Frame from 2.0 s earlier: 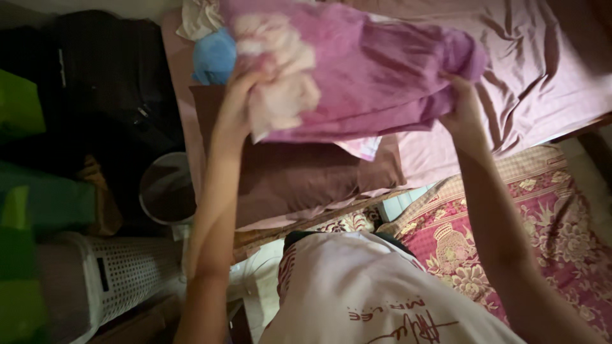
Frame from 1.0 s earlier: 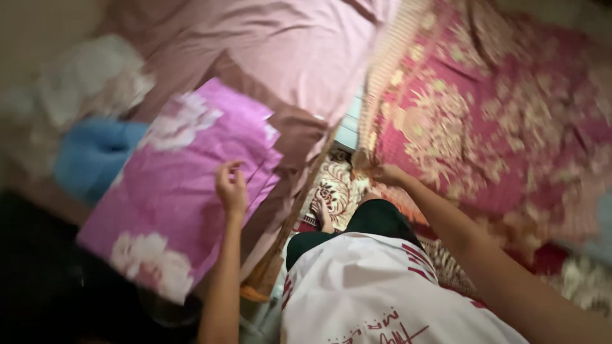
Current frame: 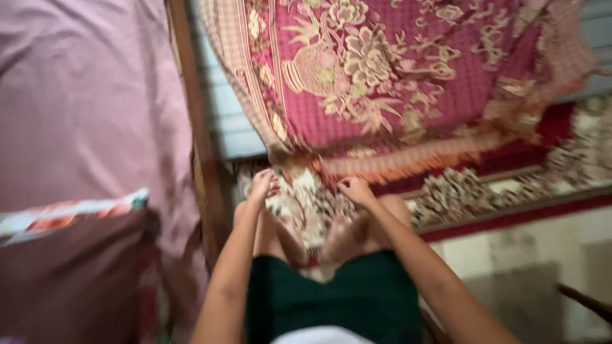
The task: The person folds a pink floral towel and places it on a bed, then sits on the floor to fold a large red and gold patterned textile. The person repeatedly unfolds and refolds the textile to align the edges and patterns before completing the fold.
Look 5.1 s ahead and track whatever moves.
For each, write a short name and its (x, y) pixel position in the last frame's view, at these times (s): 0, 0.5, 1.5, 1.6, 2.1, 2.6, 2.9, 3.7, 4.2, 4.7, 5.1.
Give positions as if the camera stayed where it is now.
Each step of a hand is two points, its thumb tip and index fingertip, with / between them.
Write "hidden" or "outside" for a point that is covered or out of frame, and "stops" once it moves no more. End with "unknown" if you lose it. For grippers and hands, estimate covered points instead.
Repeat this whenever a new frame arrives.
red and gold fringed textile: (411, 62) (388, 107) (439, 111) (440, 106) (440, 107) (441, 107) (439, 106) (444, 125) (454, 132) (453, 111) (441, 123)
left hand: (272, 169)/(274, 167) (280, 151)/(267, 147) (341, 204)/(339, 193) (336, 202)/(339, 187) (307, 180)/(304, 168) (309, 130)/(305, 121) (328, 153)/(329, 148) (354, 192)/(352, 187) (323, 197)/(327, 184) (320, 191)/(331, 182) (313, 179)/(317, 173)
right hand: (337, 184)/(340, 182) (312, 174)/(322, 169) (322, 157)/(335, 139) (331, 150)/(336, 140) (349, 159)/(345, 149) (341, 214)/(334, 206) (348, 172)/(350, 168) (378, 159)/(374, 153) (441, 175)/(438, 170) (415, 169)/(423, 157) (394, 171)/(404, 175)

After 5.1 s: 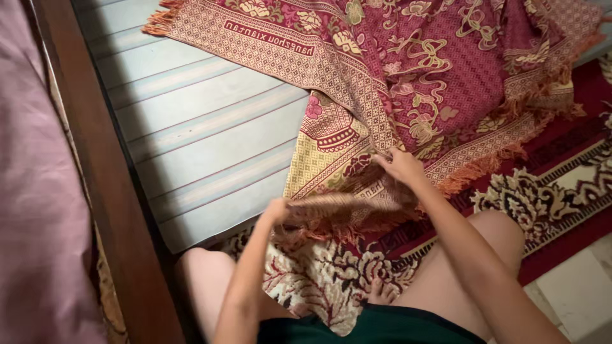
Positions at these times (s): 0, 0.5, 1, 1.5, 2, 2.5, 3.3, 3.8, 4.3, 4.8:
red and gold fringed textile: (406, 91) (393, 90) (400, 97) (392, 101) (389, 100) (392, 102) (389, 119) (391, 115) (396, 109) (402, 116)
left hand: (293, 209)/(296, 201) (162, 137)/(155, 126) (323, 156)/(325, 162) (309, 157)/(315, 159) (306, 149)/(301, 153) (342, 178)/(334, 187) (342, 202)/(332, 190) (269, 164)/(238, 169) (266, 170)/(264, 162) (362, 179)/(358, 169)
right hand: (376, 159)/(392, 161) (378, 157)/(377, 160) (324, 204)/(333, 207) (363, 248)/(372, 249) (390, 242)/(396, 241) (348, 190)/(354, 170) (393, 296)/(389, 303) (405, 191)/(378, 178) (423, 179)/(400, 174) (356, 204)/(351, 165)

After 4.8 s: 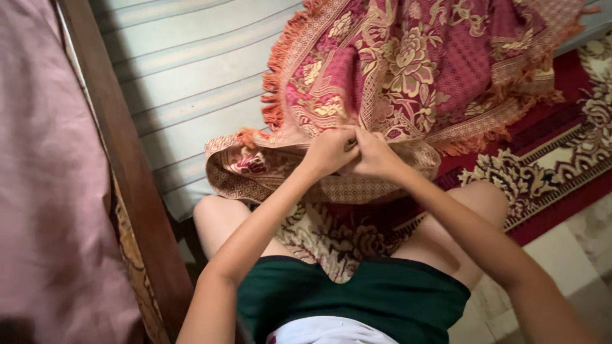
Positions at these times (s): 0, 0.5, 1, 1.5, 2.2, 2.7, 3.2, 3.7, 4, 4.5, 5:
red and gold fringed textile: (397, 86) (388, 93) (380, 103) (381, 104) (398, 89) (407, 89) (400, 87) (401, 88) (402, 88) (403, 91) (388, 110)
left hand: (358, 143)/(355, 135) (264, 158)/(261, 155) (237, 167)/(225, 158) (235, 172)/(236, 169) (266, 106)/(270, 94) (298, 116)/(304, 97) (314, 137)/(317, 129) (314, 141)/(315, 130) (313, 132)/(309, 118) (307, 120)/(296, 108) (209, 50)/(208, 50)
right hand: (351, 169)/(349, 133) (357, 159)/(356, 156) (341, 201)/(349, 189) (286, 198)/(281, 192) (347, 98)/(350, 92) (348, 94)/(335, 89) (336, 111)/(336, 100) (332, 126)/(333, 123) (317, 128)/(314, 123) (315, 124)/(321, 112) (365, 159)/(365, 162)

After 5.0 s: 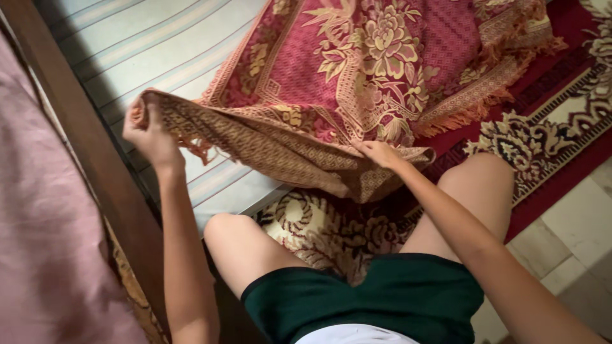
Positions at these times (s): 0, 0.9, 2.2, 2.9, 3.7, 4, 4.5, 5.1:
red and gold fringed textile: (359, 91) outside outside hidden outside outside hidden hidden
left hand: (150, 97)/(151, 97) outside/(141, 10) outside outside outside outside unknown
right hand: (353, 145)/(356, 145) (584, 10)/(577, 16) unknown

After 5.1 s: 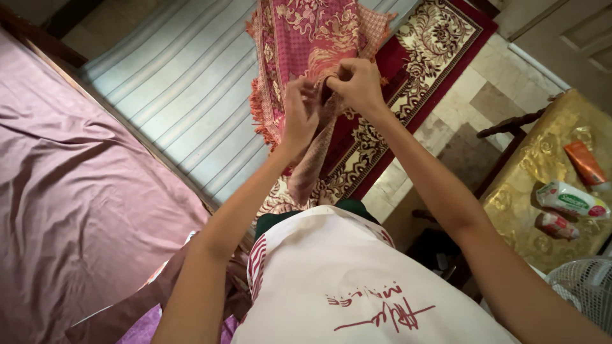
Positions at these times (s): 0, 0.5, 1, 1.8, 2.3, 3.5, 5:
red and gold fringed textile: (311, 67) (308, 62) (315, 68) (308, 101) (306, 100) (238, 126) (271, 122)
left hand: (317, 103)/(310, 80) (330, 106)/(315, 91) (297, 107)/(297, 114) (231, 116)/(237, 121) (289, 103)/(265, 60) (61, 83)/(45, 50) (258, 31)/(243, 49)
right hand: (331, 78)/(342, 82) (320, 85)/(332, 88) (329, 90)/(321, 96) (332, 61)/(321, 60) (318, 68)/(316, 63) (312, 101)/(311, 84) (295, 93)/(287, 80)

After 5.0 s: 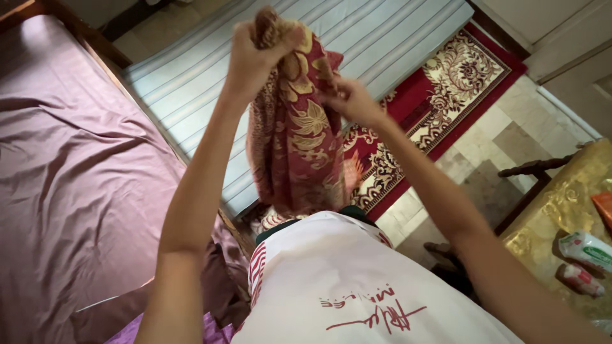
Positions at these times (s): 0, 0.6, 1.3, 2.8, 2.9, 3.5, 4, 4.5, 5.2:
red and gold fringed textile: (298, 124) (251, 123) (314, 138) (277, 142) (282, 134) (279, 107) (279, 110) (294, 99) (295, 105)
left hand: (302, 35)/(285, 51) (121, 20)/(110, 18) (308, 98)/(301, 69) (200, 47)/(197, 51) (197, 47)/(194, 51) (208, 40)/(206, 44) (205, 41)/(207, 47) (193, 41)/(193, 57) (176, 46)/(177, 54)
right hand: (324, 102)/(319, 89) (367, 106)/(357, 100) (303, 80)/(297, 82) (380, 154)/(380, 148) (394, 123)/(387, 110) (434, 63)/(440, 55) (431, 55)/(438, 56) (462, 21)/(463, 12) (433, 48)/(434, 43)

